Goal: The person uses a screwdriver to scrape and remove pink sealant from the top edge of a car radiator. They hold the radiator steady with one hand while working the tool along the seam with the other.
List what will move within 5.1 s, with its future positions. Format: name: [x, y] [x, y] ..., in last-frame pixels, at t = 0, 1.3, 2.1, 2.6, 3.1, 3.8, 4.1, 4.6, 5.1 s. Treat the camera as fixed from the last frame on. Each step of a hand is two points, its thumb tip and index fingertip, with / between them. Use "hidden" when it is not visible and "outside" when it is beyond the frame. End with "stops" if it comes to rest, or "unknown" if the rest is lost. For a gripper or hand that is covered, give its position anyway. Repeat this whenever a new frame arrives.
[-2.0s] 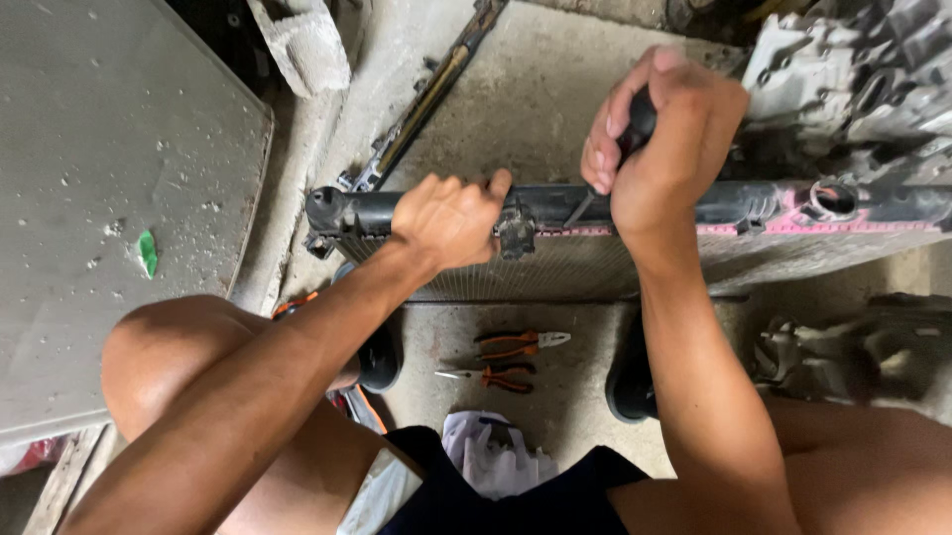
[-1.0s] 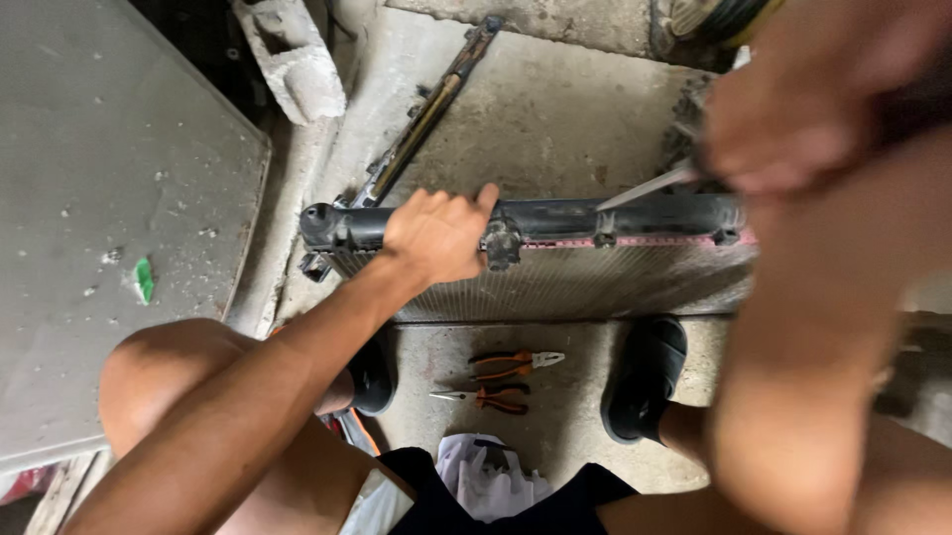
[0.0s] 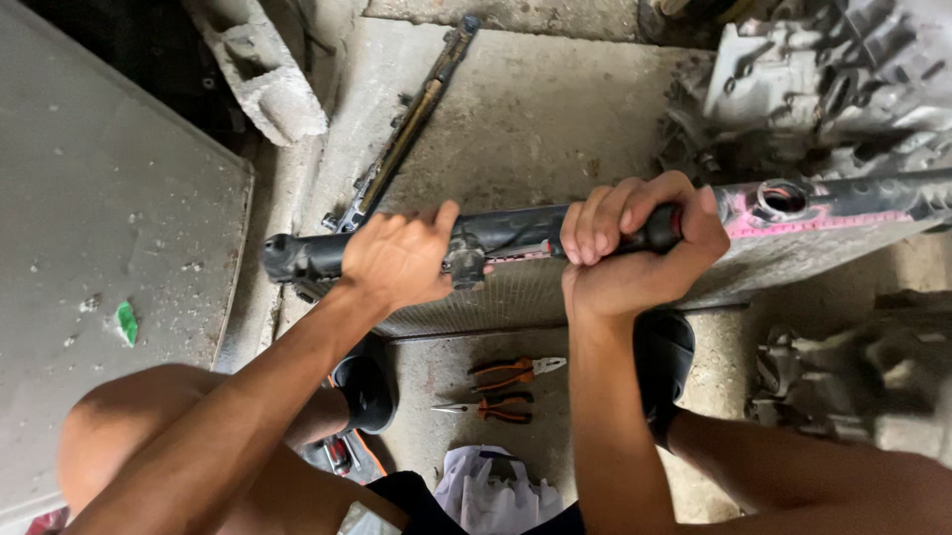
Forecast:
car radiator with pink sealant: [553, 275] [554, 275] [640, 270] [630, 253] [623, 252] [640, 273] [637, 265] [634, 260] [651, 273]
black-handled screwdriver: [588, 241] [594, 249] [583, 221] [566, 191] [545, 172] [589, 237] [581, 217] [566, 188] [590, 241]
left hand: [434, 278]/[434, 218] [429, 265]/[428, 227] [413, 269]/[420, 229] [417, 257]/[419, 223] [409, 248]/[415, 217] [411, 269]/[422, 231] [407, 262]/[418, 228] [422, 250]/[411, 227] [459, 278]/[406, 241]
right hand: [715, 195]/[633, 234] [723, 215]/[641, 247] [702, 172]/[636, 201] [673, 116]/[620, 143] [628, 69]/[584, 107] [700, 196]/[643, 214] [683, 157]/[635, 176] [661, 110]/[613, 138] [695, 202]/[644, 214]

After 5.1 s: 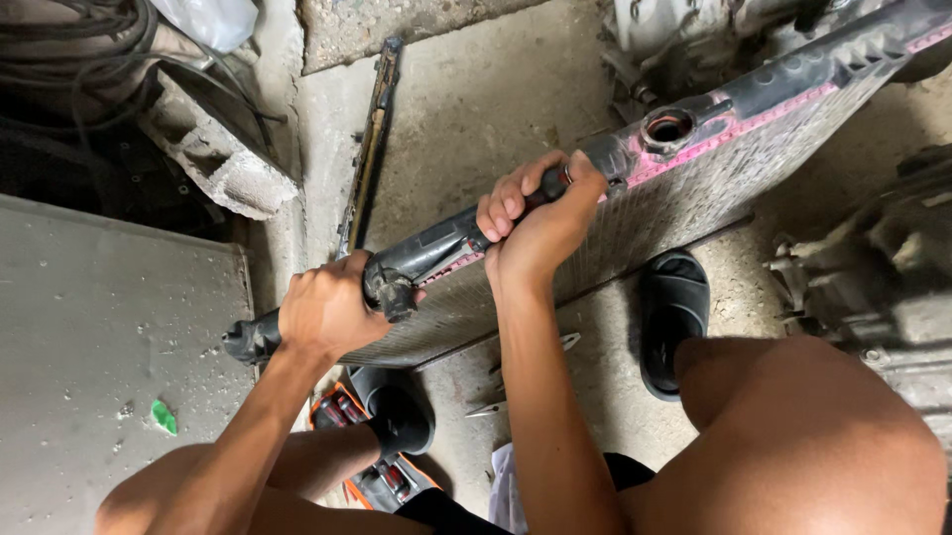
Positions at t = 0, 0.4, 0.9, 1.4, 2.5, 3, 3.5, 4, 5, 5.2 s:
car radiator with pink sealant: [602, 230] [592, 232] [589, 228] [586, 239] [588, 235] [590, 234] [530, 250] [526, 232] [562, 226] [569, 225]
black-handled screwdriver: [498, 227] [482, 214] [476, 206] [455, 235] [462, 219] [432, 219] [493, 132] [430, 91] [575, 138] [575, 149]
left hand: [415, 295]/[360, 277] [399, 300]/[363, 270] [406, 293]/[356, 271] [396, 306]/[372, 276] [415, 309]/[381, 267] [419, 307]/[387, 267] [415, 271]/[390, 210] [413, 251]/[389, 209] [366, 253]/[331, 201] [352, 257]/[318, 209]
right hand: [585, 155]/[539, 185] [550, 119]/[515, 163] [540, 104]/[507, 153] [504, 146]/[472, 202] [503, 105]/[474, 178] [445, 106]/[435, 184] outside/[507, 61] [371, 122]/[404, 133] [495, 175]/[538, 176] [489, 180]/[538, 183]

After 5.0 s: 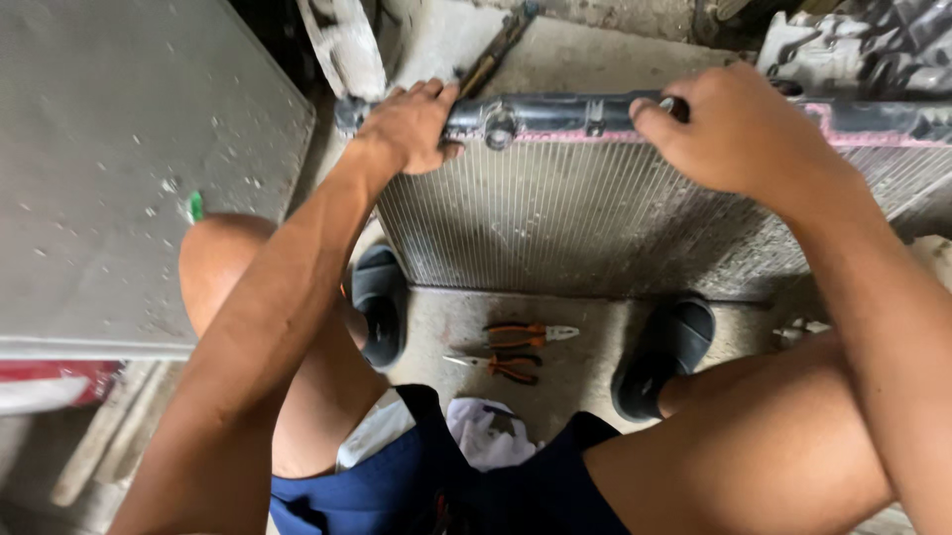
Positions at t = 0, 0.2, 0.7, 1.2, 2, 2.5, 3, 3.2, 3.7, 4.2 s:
car radiator with pink sealant: [654, 201] [646, 202] [665, 196] [665, 194] [643, 203] [650, 202] [640, 202] [635, 199] [634, 204] [626, 207]
black-handled screwdriver: [729, 116] [728, 123] [721, 149] [695, 144] [715, 144] [711, 150] [717, 147] [713, 148] [717, 148] [703, 182]
left hand: [458, 154]/[450, 94] [444, 151]/[436, 95] [444, 151]/[421, 84] [477, 149]/[449, 89] [498, 153]/[489, 108] [505, 160]/[489, 106] [496, 162]/[483, 110] [497, 162]/[484, 99] [495, 153]/[482, 98] [439, 101]/[420, 93]
right hand: [646, 117]/[669, 141] [645, 115]/[673, 143] [613, 110]/[644, 151] [582, 83]/[617, 98] [633, 141]/[664, 162] [634, 152]/[669, 146] [634, 148]/[665, 135] [641, 150]/[662, 157] [634, 144]/[658, 150] [622, 178]/[645, 171]

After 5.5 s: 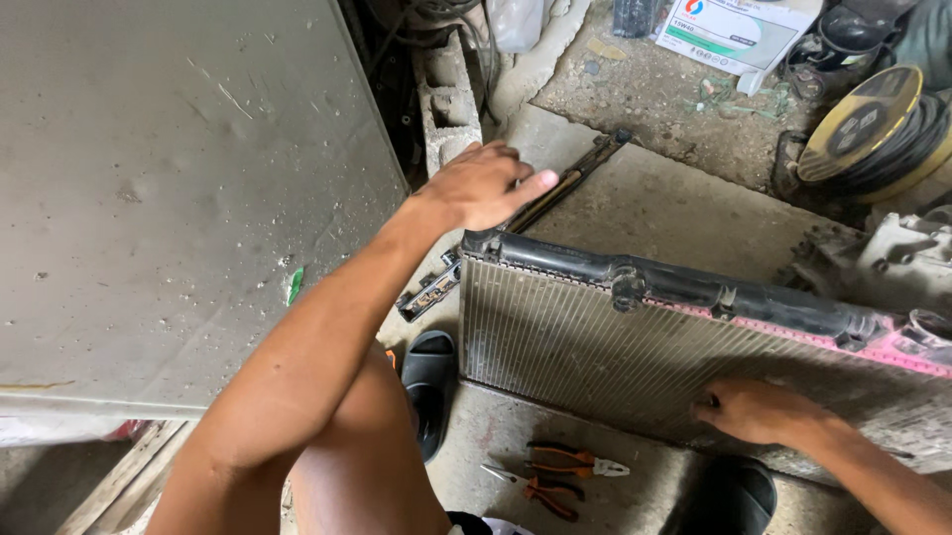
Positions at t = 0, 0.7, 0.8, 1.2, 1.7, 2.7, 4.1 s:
car radiator with pink sealant: [699, 357] [688, 353] [688, 353] [688, 353] [708, 357] [698, 358] [718, 364]
black-handled screwdriver: [773, 416] [769, 409] [768, 408] [753, 409] [787, 421] [740, 421] [723, 321]
left hand: [561, 178]/[521, 191] [445, 68]/[592, 106] [443, 64]/[597, 102] [455, 72]/[608, 118] [560, 232]/[538, 213] [553, 271]/[559, 244] [640, 321]/[632, 270]
right hand: [696, 412]/[712, 404] [686, 402]/[704, 390] [684, 402]/[705, 395] [686, 403]/[706, 397] [687, 409]/[712, 421] [665, 411]/[689, 409] [703, 300]/[709, 291]

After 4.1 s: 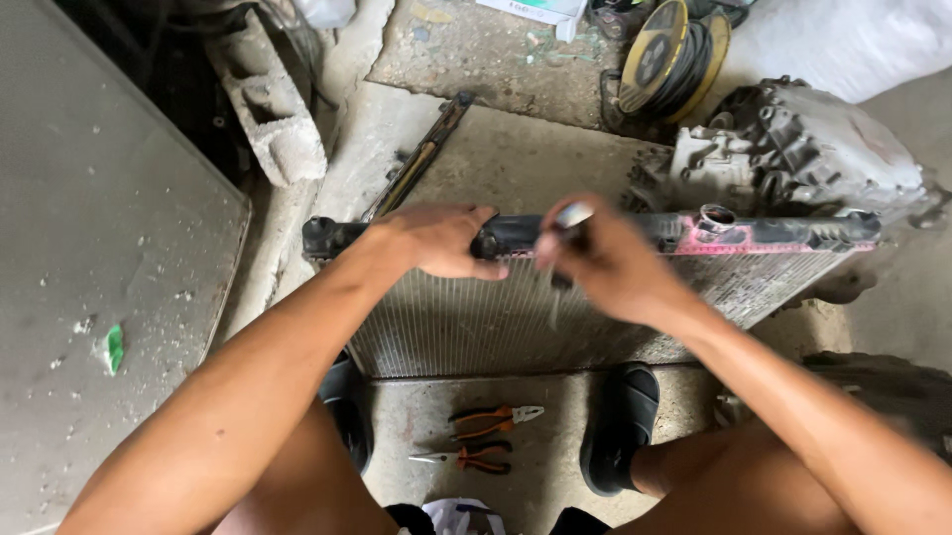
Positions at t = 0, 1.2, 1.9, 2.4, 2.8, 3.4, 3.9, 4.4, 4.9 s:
black-handled screwdriver: [565, 260] [580, 211] [579, 216] [576, 224] [591, 190] [590, 175] [580, 209] [583, 181] [580, 183]
left hand: [501, 278]/[487, 231] [422, 258]/[446, 235] [556, 260]/[563, 228] [556, 259]/[552, 247] [556, 250]/[561, 232] [564, 251]/[561, 233] [558, 257]/[553, 235] [562, 246]/[560, 224] [560, 246]/[535, 211]
right hand: [544, 245]/[549, 235] [567, 197]/[576, 194] [618, 152]/[593, 202] [597, 163]/[584, 214] [629, 114]/[607, 161] [614, 89]/[605, 138] [603, 135]/[587, 182] [608, 95]/[593, 138] [606, 98]/[588, 147]

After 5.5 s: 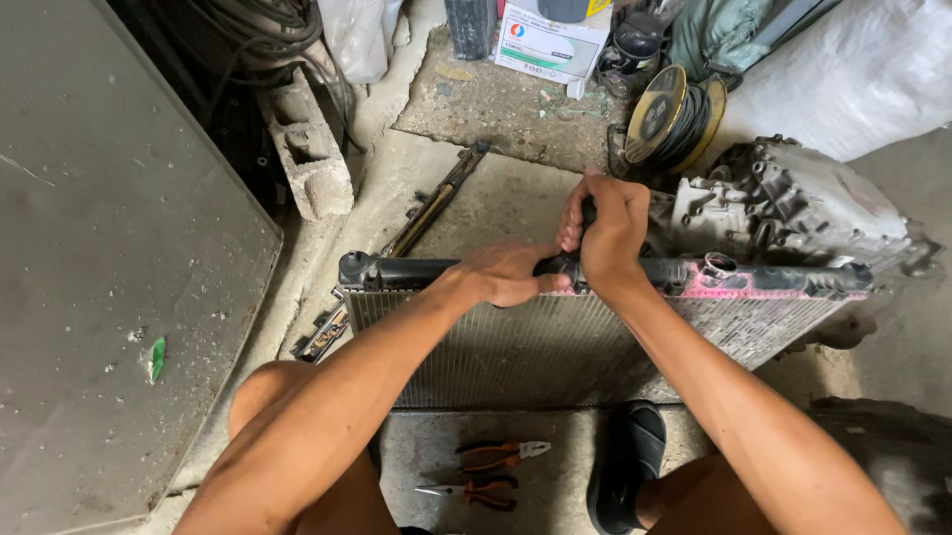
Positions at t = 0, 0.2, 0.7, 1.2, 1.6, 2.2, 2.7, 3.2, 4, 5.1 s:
black-handled screwdriver: [583, 230] [584, 227] [562, 243] [612, 247] [601, 253] [578, 230] [569, 216] [561, 205] [571, 206] [578, 214]
left hand: [571, 285]/[560, 250] [570, 281]/[554, 256] [567, 290]/[547, 272] [573, 290]/[545, 264] [567, 297]/[550, 267] [563, 289]/[552, 265] [562, 276]/[551, 251] [557, 272]/[546, 250] [565, 275]/[552, 266] [572, 278]/[560, 258]
right hand: [595, 169]/[581, 222] [599, 167]/[587, 209] [586, 177]/[571, 213] [657, 194]/[632, 231] [647, 204]/[618, 242] [614, 160]/[595, 201] [597, 135]/[585, 172] [584, 121]/[572, 162] [589, 123]/[580, 155] [600, 135]/[580, 171]

